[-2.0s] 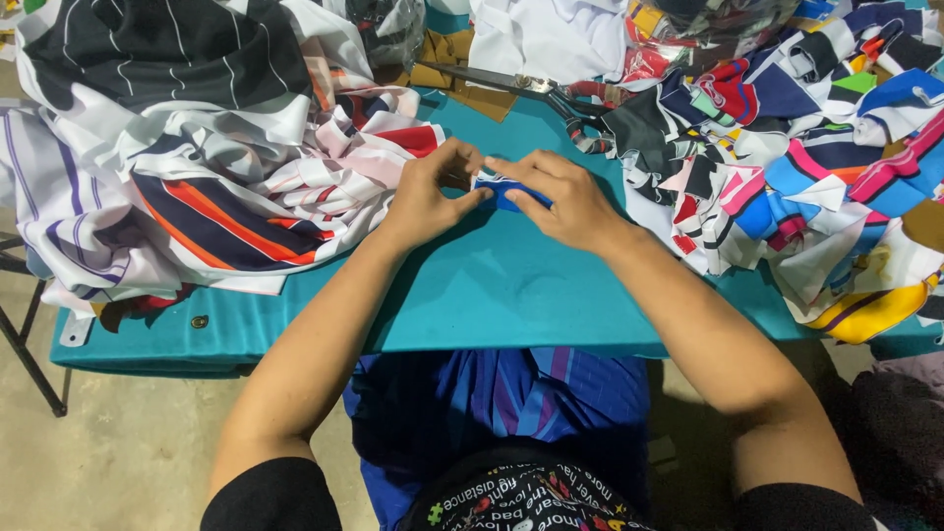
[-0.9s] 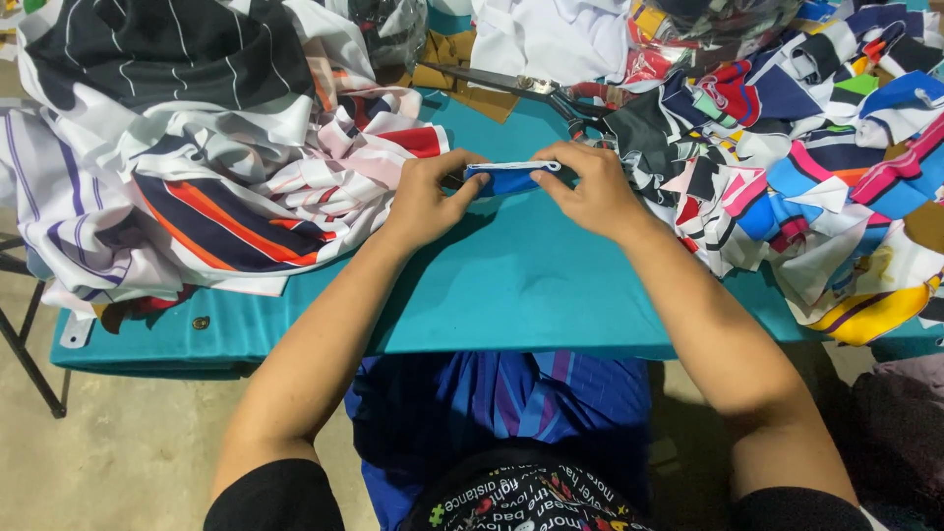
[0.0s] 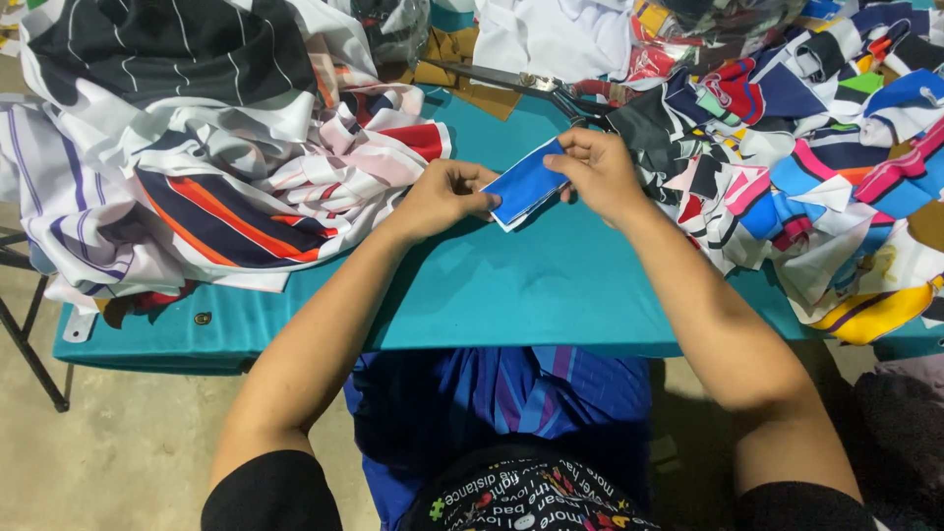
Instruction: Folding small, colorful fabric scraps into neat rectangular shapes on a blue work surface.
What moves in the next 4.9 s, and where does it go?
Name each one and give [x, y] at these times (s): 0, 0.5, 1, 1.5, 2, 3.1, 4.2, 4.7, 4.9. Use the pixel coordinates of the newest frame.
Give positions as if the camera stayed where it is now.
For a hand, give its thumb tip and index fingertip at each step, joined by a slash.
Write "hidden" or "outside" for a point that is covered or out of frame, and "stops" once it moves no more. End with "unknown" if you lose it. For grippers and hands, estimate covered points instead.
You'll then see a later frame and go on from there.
small blue fabric scrap with white edges: [527, 184] [507, 198] [503, 196] [511, 183] [524, 188] [556, 127] [681, 2] hidden hidden
clear plastic bag of folded scraps: [708, 30] [708, 30] [708, 30] [708, 30] [708, 30] [708, 30] [708, 30] outside outside
left hand: [502, 201]/[513, 183] [498, 191]/[505, 192] [505, 186]/[508, 186] [501, 188]/[506, 168] [511, 199]/[513, 183] [553, 125]/[555, 125] [557, 12]/[573, 54] outside unknown
right hand: [546, 160]/[543, 156] [514, 193]/[515, 173] [514, 197]/[503, 175] [527, 185]/[521, 171] [525, 184]/[520, 172] [569, 131]/[565, 126] [705, 1]/outside unknown

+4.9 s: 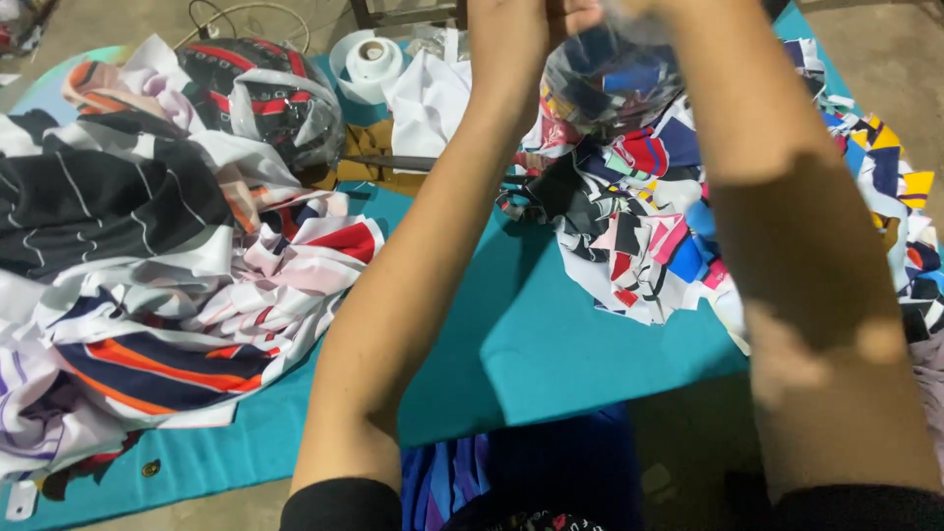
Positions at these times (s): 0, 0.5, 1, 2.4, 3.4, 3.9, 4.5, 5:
long blue and white fabric strip: [798, 124] [798, 124] [798, 124] [798, 124] [544, 229] [455, 263] [450, 231] [458, 247]

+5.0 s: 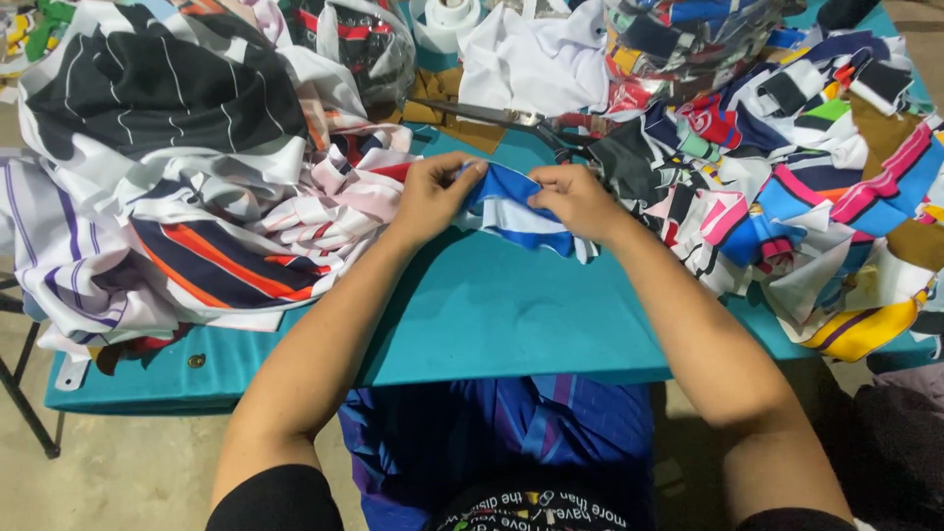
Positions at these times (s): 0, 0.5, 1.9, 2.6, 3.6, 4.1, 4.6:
long blue and white fabric strip: [516, 207] [523, 218] [523, 218] [521, 189] [482, 191] [532, 211] [528, 231]
left hand: [486, 160]/[492, 169] [509, 188]/[512, 200] [485, 180]/[499, 168] [509, 191]/[495, 217] [447, 148]/[456, 153] [479, 206]/[495, 161] [512, 207]/[511, 192]
right hand: [534, 198]/[513, 188] [518, 200]/[513, 167] [536, 228]/[510, 194] [534, 190]/[520, 168] [500, 212]/[530, 218] [538, 158]/[537, 177] [513, 208]/[505, 202]

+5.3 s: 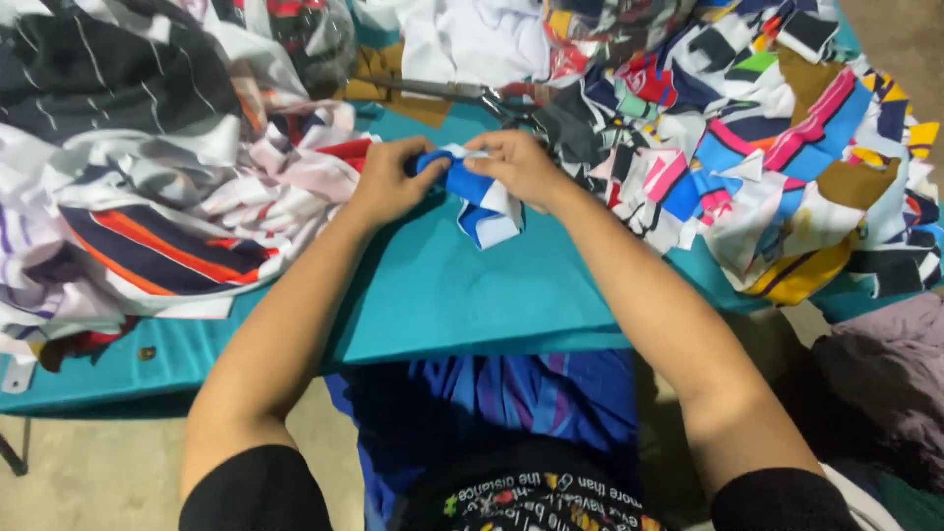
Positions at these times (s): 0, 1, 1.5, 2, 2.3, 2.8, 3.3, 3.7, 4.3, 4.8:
long blue and white fabric strip: [475, 192] [470, 216] [451, 181] stops
clear plastic bag of folded scraps: [617, 27] [617, 27] [617, 27] outside [638, 8] [613, 8] outside [676, 10] [665, 15] [648, 34]
left hand: [447, 160]/[440, 164] [450, 168]/[449, 163] [481, 154]/[479, 127] [621, 30]/outside [616, 48]/outside [483, 142]/[481, 132] [554, 103]/[531, 40] [666, 42]/outside [520, 133]/[515, 94] [459, 156]/[461, 144]
right hand: [466, 164]/[462, 150] [521, 190]/[503, 145] [592, 30]/[625, 0] outside [658, 5]/[669, 3] outside [663, 31]/[647, 25] [675, 70]/[661, 56] [653, 76]/[649, 71] [589, 95]/[599, 96]

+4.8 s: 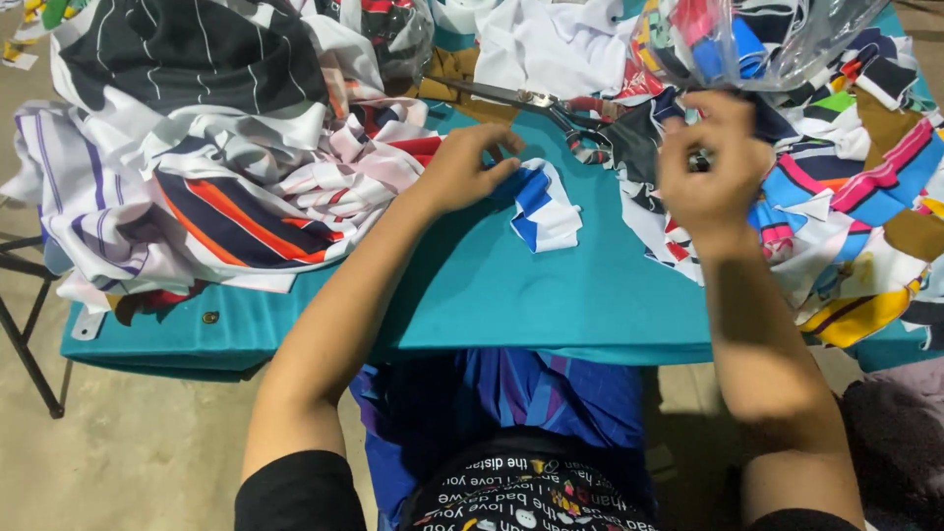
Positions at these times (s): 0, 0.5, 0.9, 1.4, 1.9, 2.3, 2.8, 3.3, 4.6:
long blue and white fabric strip: [540, 204] [539, 209] [540, 203] [540, 200] [545, 199] [538, 194] [531, 175] [549, 192] [519, 178]
left hand: [518, 164]/[521, 152] [520, 180]/[518, 172] [523, 177]/[530, 181] [505, 184]/[518, 144] [528, 187]/[528, 159] [518, 173]/[520, 174] [485, 147]/[484, 151] [530, 164]/[531, 126] [484, 137]/[483, 135]
right hand: [666, 118]/[678, 121] [533, 186]/[547, 158] [543, 184]/[542, 180] [549, 184]/[542, 187] [551, 180]/[543, 177] [551, 180]/[550, 171] [572, 161]/[580, 155] [555, 169]/[553, 148] [558, 178]/[552, 178]

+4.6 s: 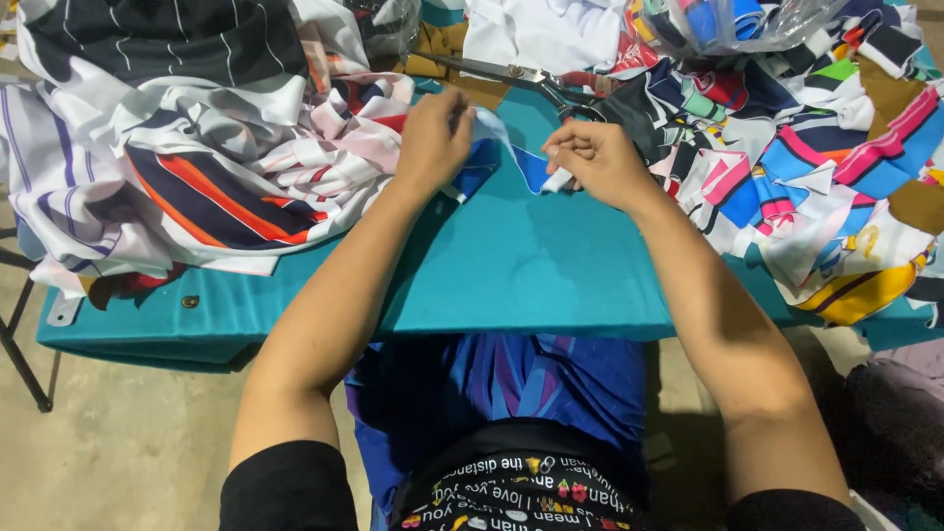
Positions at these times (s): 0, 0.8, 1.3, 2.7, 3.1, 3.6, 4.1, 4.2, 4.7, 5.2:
long blue and white fabric strip: [509, 152] [544, 171] [530, 170] [523, 138] [531, 137] [523, 141] stops
left hand: [474, 112]/[472, 110] [512, 141]/[518, 134] [536, 150]/[524, 165] [489, 109]/[470, 134] [476, 94]/[468, 87] [481, 141]/[475, 131] [481, 138]/[471, 128] [481, 140]/[472, 131] stops
right hand: [549, 153]/[544, 153] [537, 172]/[532, 142] [520, 176]/[526, 154] [563, 130]/[563, 109] [625, 88]/[621, 95] [618, 150]/[626, 154] [568, 141]/[577, 134] [565, 138]/[574, 135] [555, 147]/[553, 143] [557, 160]/[563, 160]

